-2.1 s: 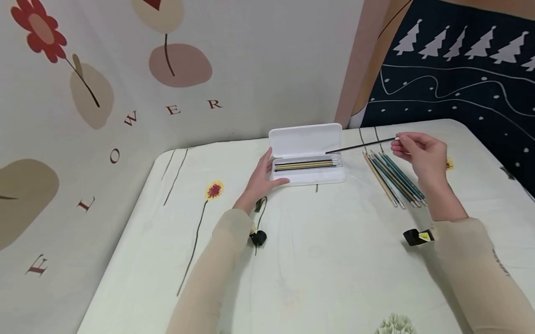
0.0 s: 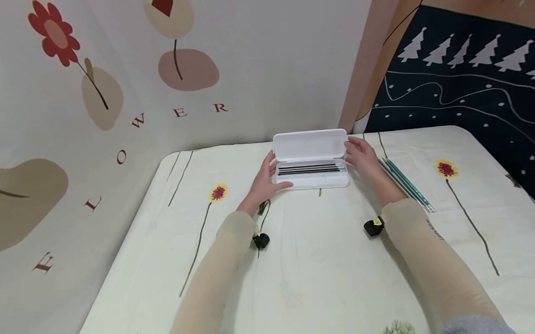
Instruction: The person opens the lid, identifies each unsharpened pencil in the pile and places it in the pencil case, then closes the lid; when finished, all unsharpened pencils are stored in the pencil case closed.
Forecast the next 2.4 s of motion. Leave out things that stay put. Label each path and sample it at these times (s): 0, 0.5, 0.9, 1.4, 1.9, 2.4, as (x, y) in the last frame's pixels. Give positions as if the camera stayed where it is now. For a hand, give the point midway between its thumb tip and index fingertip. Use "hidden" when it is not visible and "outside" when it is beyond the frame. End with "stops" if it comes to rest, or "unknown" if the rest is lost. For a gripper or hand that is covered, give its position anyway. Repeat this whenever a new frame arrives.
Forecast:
white hinged pencil case: (311, 160) (311, 163) (311, 169) (313, 173) (312, 173) hidden
right hand: (342, 139) (344, 138) (341, 149) (340, 159) (338, 167) unknown

